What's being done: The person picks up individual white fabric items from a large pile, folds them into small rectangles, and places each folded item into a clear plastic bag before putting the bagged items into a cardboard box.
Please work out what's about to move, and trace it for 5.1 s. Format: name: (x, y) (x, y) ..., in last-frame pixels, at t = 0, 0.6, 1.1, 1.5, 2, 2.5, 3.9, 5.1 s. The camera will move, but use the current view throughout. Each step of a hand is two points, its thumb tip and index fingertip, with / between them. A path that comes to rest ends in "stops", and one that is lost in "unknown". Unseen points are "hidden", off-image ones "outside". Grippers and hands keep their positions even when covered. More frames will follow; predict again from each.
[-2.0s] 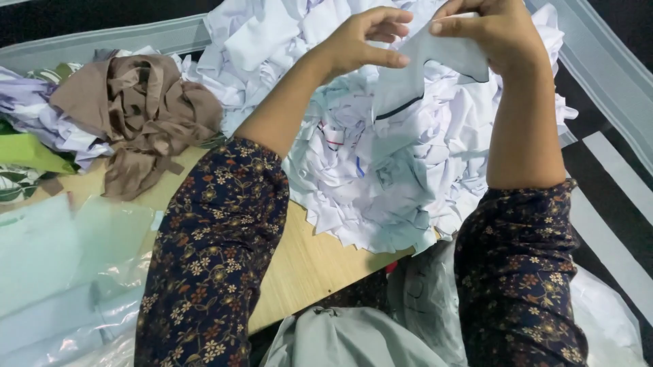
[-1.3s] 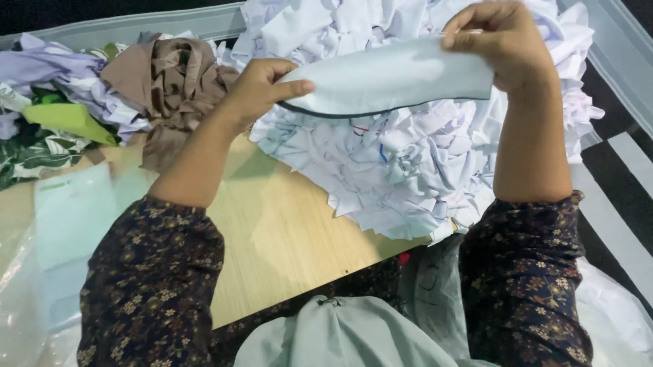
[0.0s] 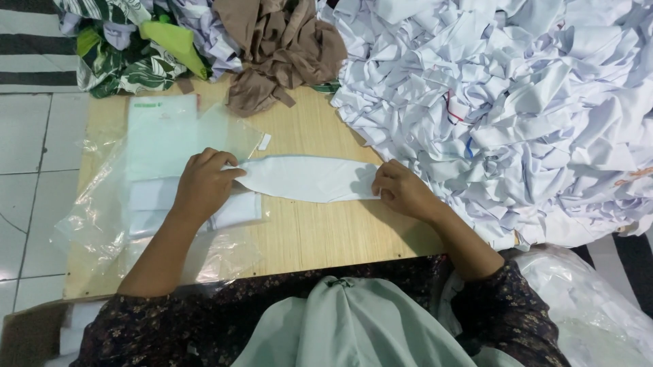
white fabric piece with dark trim: (306, 178) (308, 180) (312, 180) (307, 195) stops
plain white fabric piece: hidden hidden hidden hidden (542, 120) (610, 96) (312, 177) (315, 175)
left hand: (226, 175)/(238, 177) (246, 181)/(252, 184) (265, 181)/(265, 173) (337, 159)/(338, 152) (488, 129)/(496, 122) (601, 83)/(571, 78) (285, 183)/(288, 170) (273, 171)/(274, 160)
right hand: (383, 191)/(377, 193) (363, 190)/(362, 187) (368, 191)/(370, 177) (447, 150)/(445, 143) (533, 95)/(543, 85) (596, 74)/(617, 75) (331, 179)/(333, 167) (357, 168)/(359, 162)

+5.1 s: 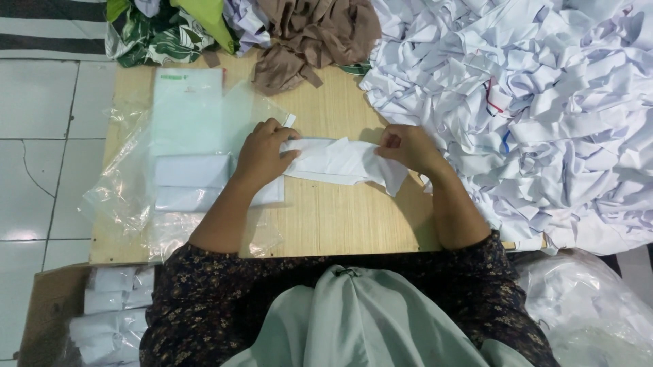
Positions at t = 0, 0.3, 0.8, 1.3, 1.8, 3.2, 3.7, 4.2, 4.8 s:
plain white fabric piece: (339, 159) (342, 158) (343, 159) (357, 163) (344, 171) stops
narrow white fabric strip: hidden hidden hidden hidden (555, 98) (639, 98) (458, 117) (340, 100) (287, 98)
left hand: (293, 153)/(296, 140) (291, 152)/(294, 138) (292, 152)/(293, 138) (298, 149)/(306, 138) (441, 132)/(452, 123) (522, 119)/(509, 126) (388, 106)/(382, 116) (330, 100)/(309, 110) (232, 98)/(218, 108)
right hand: (380, 155)/(382, 149) (385, 166)/(386, 140) (401, 163)/(404, 141) (417, 152)/(417, 147) (527, 105)/(549, 95) outside (537, 71)/(544, 81) (350, 93)/(332, 101) (338, 105)/(332, 114)

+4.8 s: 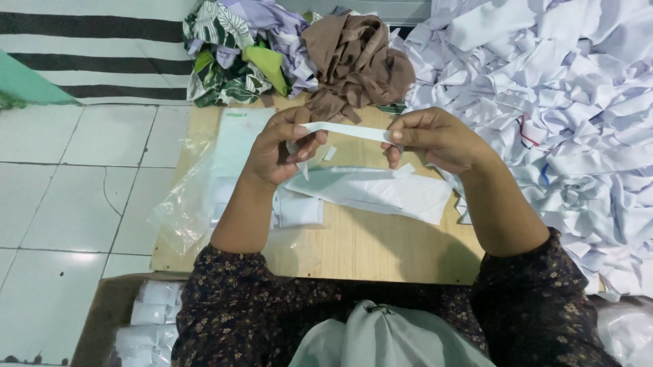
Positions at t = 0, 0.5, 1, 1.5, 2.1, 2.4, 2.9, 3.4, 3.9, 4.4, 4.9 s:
narrow white fabric strip: (349, 131) (372, 146) (368, 138) (390, 141) (395, 135) (396, 141) (399, 144) (415, 119) (422, 131) (398, 194) (400, 184)
left hand: (304, 131)/(291, 138) (359, 184)/(360, 151) (364, 137)/(378, 132) (393, 134)/(417, 143) (384, 120)/(413, 121) (385, 118)/(426, 116) (387, 118)/(416, 109) (431, 156)/(447, 162) (358, 161)/(365, 163) (395, 193)/(392, 205) (381, 174)/(378, 187)
right hand: (392, 136)/(386, 145) (373, 138)/(369, 140) (374, 139)/(367, 119) (391, 129)/(391, 85) (404, 115)/(397, 81) (404, 113)/(398, 84) (404, 116)/(399, 91) (424, 87)/(426, 52) (512, 88)/(520, 62) (414, 178)/(407, 169) (416, 185)/(409, 196)

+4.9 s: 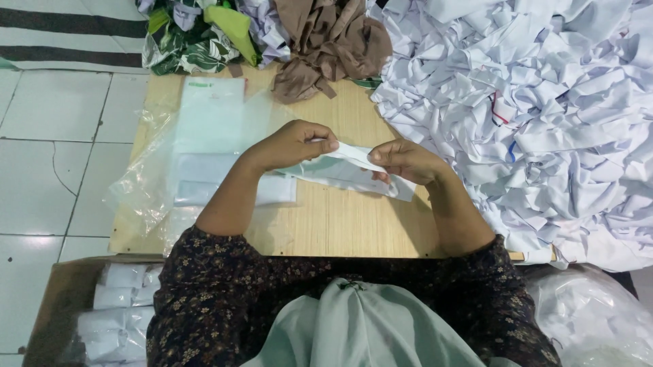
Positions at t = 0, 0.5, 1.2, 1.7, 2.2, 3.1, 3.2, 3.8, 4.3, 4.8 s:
white fabric piece with dark trim: (337, 181) (337, 181) (337, 181) (337, 181) (330, 163) (371, 165) (371, 165) (369, 166) (344, 168) (340, 162)
narrow white fabric strip: (354, 156) (342, 157) (333, 157) (333, 156) (333, 157) hidden hidden hidden hidden hidden
left hand: (334, 145)/(331, 158) (303, 150)/(303, 151) (261, 147)/(259, 144) (259, 159)/(254, 155) (261, 150)/(258, 143) (353, 167)/(356, 167) (353, 171)/(357, 170) (351, 166)/(357, 153) (343, 159)/(336, 154) (331, 171)/(329, 154)
right hand: (372, 158)/(365, 169) (383, 171)/(381, 163) (396, 171)/(399, 166) (409, 160)/(415, 156) (393, 176)/(394, 170) (406, 165)/(412, 155) (407, 167)/(413, 158) (393, 162)/(401, 155) (345, 147)/(355, 138) (358, 144)/(355, 138)

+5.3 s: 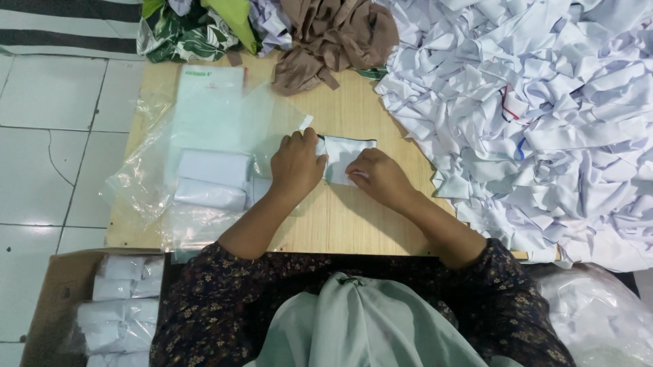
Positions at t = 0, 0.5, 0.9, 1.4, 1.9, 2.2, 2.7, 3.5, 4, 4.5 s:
white fabric piece with dark trim: (342, 157) (341, 152) (347, 151) (355, 164) (349, 164) (353, 167) (364, 167) (363, 153) stops
left hand: (321, 159)/(312, 146) (319, 158)/(313, 139) (332, 161)/(330, 140) (341, 175)/(344, 158) (338, 172)/(328, 151) (342, 171)/(334, 148) (354, 172)/(360, 164) (360, 170)/(362, 173) (365, 184)/(370, 182) (365, 178)/(367, 174)
right hand: (352, 174)/(348, 169) (346, 171)/(341, 159) (346, 167)/(341, 156) (358, 147)/(350, 135) (347, 149)/(349, 143) (344, 149)/(346, 144) (352, 147)/(354, 136) (365, 145)/(362, 126) (376, 152)/(376, 131) (367, 157)/(375, 145)

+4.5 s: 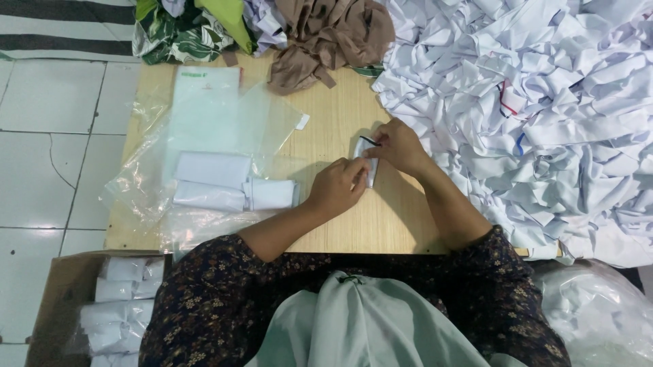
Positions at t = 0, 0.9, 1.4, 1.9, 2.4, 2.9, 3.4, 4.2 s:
white fabric piece with dark trim: (364, 155) (338, 152) (340, 146) (353, 139) (404, 116) (433, 124) (421, 134) (398, 146)
clear plastic bag of folded fabric: (230, 185) (230, 185) (228, 184) (244, 179) (325, 163) (335, 164) stops
left hand: (363, 176)/(365, 172) (329, 155)/(317, 123) (306, 183)/(281, 169) (310, 146)/(306, 150) (371, 119)/(362, 123) (378, 123)/(372, 120) (404, 145)/(378, 136) (382, 130)/(377, 131)
right hand: (365, 155)/(374, 143) (342, 153)/(337, 139) (344, 148)/(341, 137) (357, 140)/(355, 125) (404, 119)/(411, 103) (441, 128)/(445, 113) (428, 135)/(432, 125) (398, 147)/(401, 135)

